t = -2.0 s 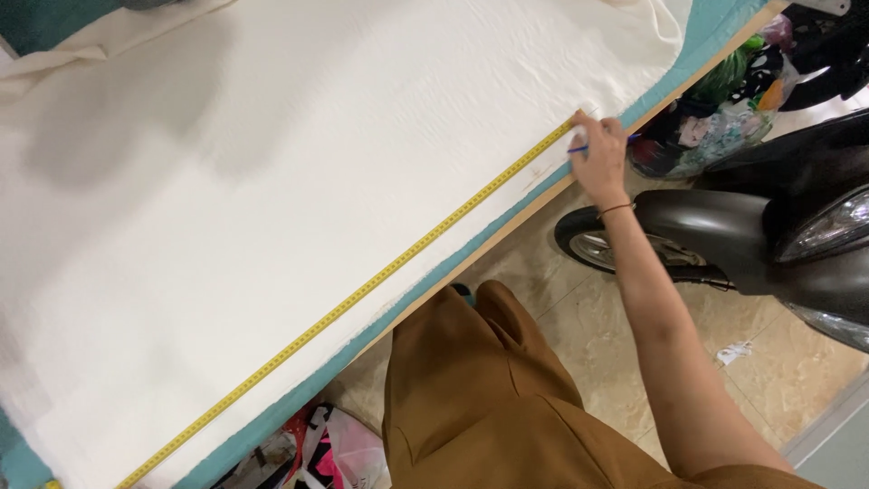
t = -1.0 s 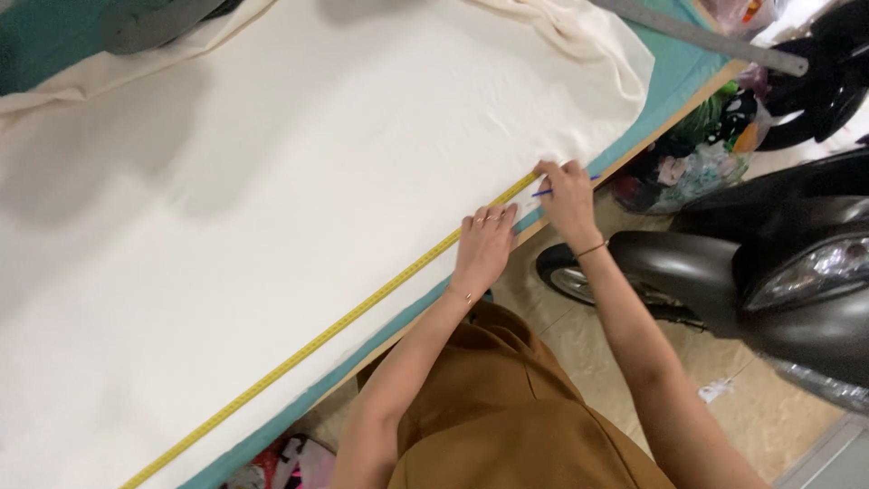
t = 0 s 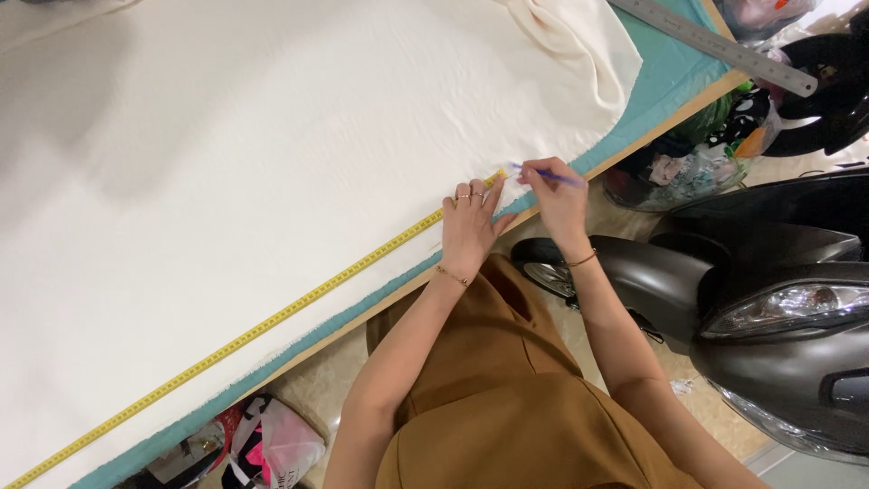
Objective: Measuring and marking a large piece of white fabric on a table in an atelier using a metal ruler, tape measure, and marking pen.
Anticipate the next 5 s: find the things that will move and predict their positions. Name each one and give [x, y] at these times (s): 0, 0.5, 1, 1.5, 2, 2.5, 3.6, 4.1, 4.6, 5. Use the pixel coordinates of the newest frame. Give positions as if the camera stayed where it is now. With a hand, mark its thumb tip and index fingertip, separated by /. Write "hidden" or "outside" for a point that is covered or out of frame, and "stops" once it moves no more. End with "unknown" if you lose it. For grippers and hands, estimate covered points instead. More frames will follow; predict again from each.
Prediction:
blue marking pen: [550, 174] [541, 161] [545, 168] [534, 164] [540, 165] [477, 228] [442, 283] [438, 281] [436, 257] [426, 259]
yellow tape measure: [265, 326] [258, 325] [261, 324] [240, 321] [194, 375] [158, 433] stops
left hand: [513, 213]/[497, 173] [514, 209]/[498, 170] [511, 202]/[494, 161] [482, 217]/[451, 183] [394, 275]/[358, 249] [401, 300]/[375, 256] [396, 275]/[391, 244] [402, 274]/[394, 242] [400, 285]/[389, 255] [399, 291]/[388, 261]
right hand: [526, 170]/[526, 166] [520, 156]/[525, 163] [530, 153]/[517, 152] [514, 150]/[504, 147] [523, 153]/[516, 156] [455, 210]/[451, 207] [422, 276]/[422, 264] [421, 275]/[419, 265] [416, 251]/[415, 241] [407, 253]/[405, 246]

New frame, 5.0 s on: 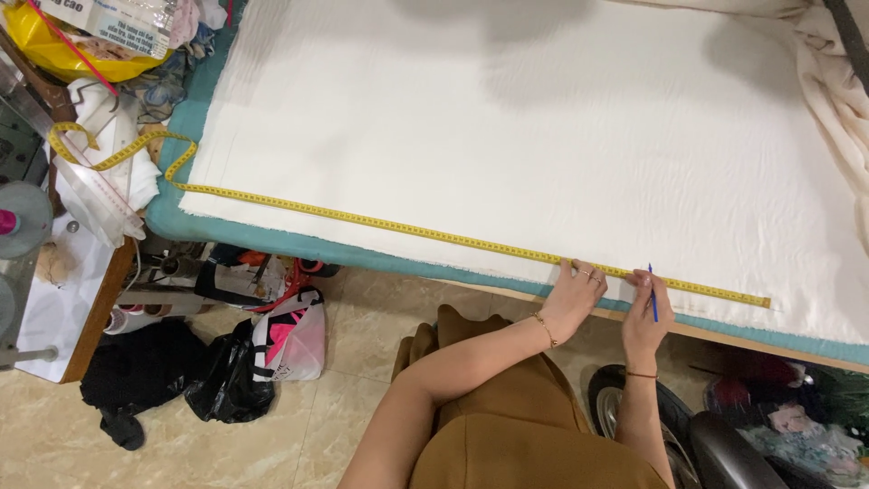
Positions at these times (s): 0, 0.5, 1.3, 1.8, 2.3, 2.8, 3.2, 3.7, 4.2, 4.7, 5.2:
left hand: [583, 298]/[599, 271] [580, 300]/[596, 275] [580, 300]/[594, 278] [580, 301]/[595, 278] [581, 300]/[593, 280] [580, 301]/[596, 279] [581, 299]/[596, 276] [581, 297]/[599, 273] [584, 299]/[606, 266] [579, 314]/[605, 269] [610, 314]/[600, 303]

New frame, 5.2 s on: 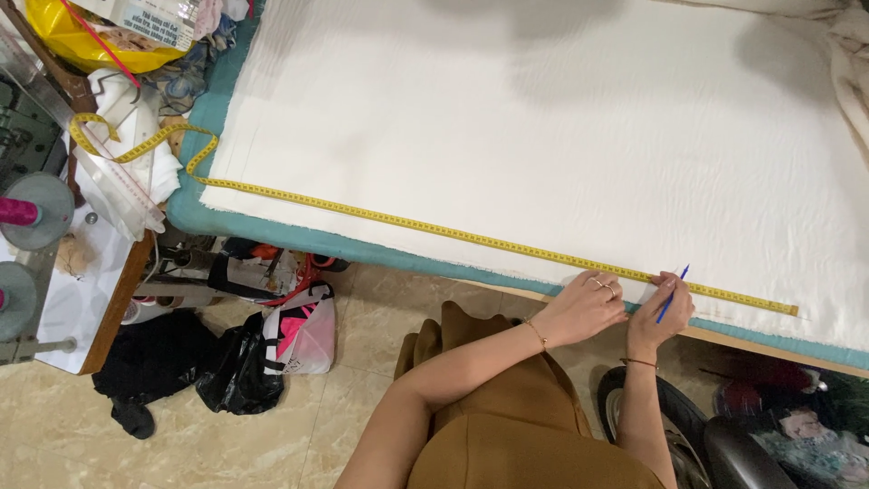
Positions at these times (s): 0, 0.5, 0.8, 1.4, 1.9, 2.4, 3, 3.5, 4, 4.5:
left hand: [620, 322]/[610, 310] [608, 321]/[626, 311] [610, 330]/[615, 315] [602, 325]/[617, 323] [600, 331]/[602, 340] [602, 326]/[604, 326] [596, 321]/[599, 283] [556, 313]/[555, 267] [496, 279]/[478, 239] [442, 258]/[418, 226]

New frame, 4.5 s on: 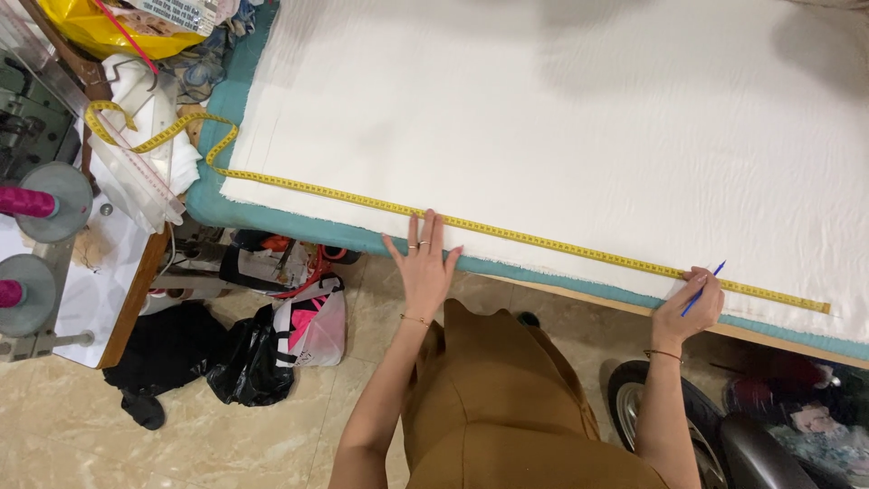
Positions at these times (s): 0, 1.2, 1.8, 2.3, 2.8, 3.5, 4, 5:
blue marking pen: [702, 289] [692, 289] [679, 289] [687, 289] [686, 290] [664, 279] [654, 273] [710, 285]
left hand: [462, 248]/[437, 214] [616, 301]/[613, 262] [629, 303]/[627, 270] [619, 292]/[626, 263] [620, 288]/[631, 259] [612, 289]/[615, 255] stops
right hand: [703, 274]/[694, 270] [694, 274]/[686, 268] [681, 274]/[670, 270] [681, 275]/[686, 269] [677, 275]/[677, 282] [654, 264]/[654, 270] [647, 261]/[647, 267] [712, 275]/[697, 272]

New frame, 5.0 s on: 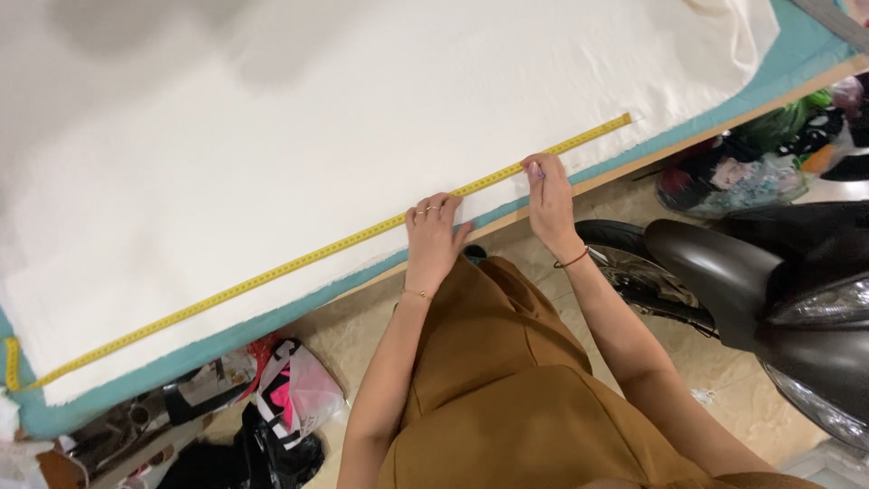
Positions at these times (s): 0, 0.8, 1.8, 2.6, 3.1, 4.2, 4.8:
blue marking pen: [539, 171] [619, 139] [615, 125] [626, 124] [615, 129] [619, 118] [440, 148]
left hand: [470, 225]/[458, 200] [469, 225]/[456, 207] [457, 222]/[444, 213] [458, 218]/[451, 209] [445, 217]/[443, 199] [446, 225]/[438, 207] [409, 256]/[402, 265]
right hand: [533, 164]/[525, 165] [612, 142]/[618, 137] [615, 131]/[625, 122] [621, 130]/[633, 123] [605, 138]/[616, 128] [609, 129]/[622, 106] [467, 130]/[458, 110]

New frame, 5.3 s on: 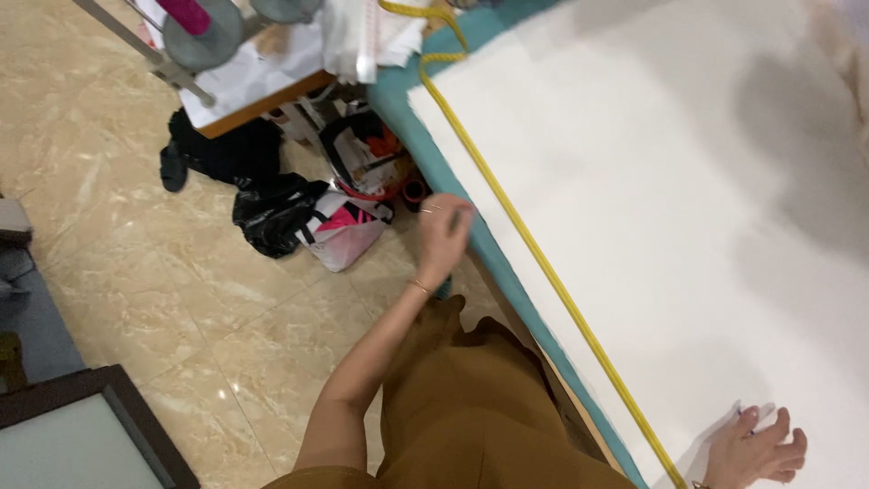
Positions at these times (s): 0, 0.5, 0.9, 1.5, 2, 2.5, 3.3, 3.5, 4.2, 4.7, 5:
folded white garment: [380, 33] [380, 33] [387, 30] [383, 45] [391, 62] outside [755, 205] [741, 236] [788, 252] [816, 288] [806, 285]
clear plastic ruler with red markings: [369, 34] [369, 34] [356, 6] outside outside outside outside stops
left hand: [469, 211]/[469, 210] [367, 101]/[362, 104] [365, 93]/[359, 92] [344, 79]/[344, 81] [338, 72]/[345, 77] [365, 94]/[362, 92] [379, 100]/[371, 92] [507, 153]/[510, 137] [744, 214]/[721, 204] [779, 277]/[797, 215] [720, 255]/[702, 203]
right hand: [752, 412]/[777, 417] [454, 140]/[460, 121] [402, 76]/[413, 75] [408, 61]/[409, 62] [433, 75]/[423, 62] outside [816, 296]/[803, 272] [764, 341]/[760, 337] [666, 250]/[760, 228] [832, 351]/[835, 341] [788, 323]/[863, 336]

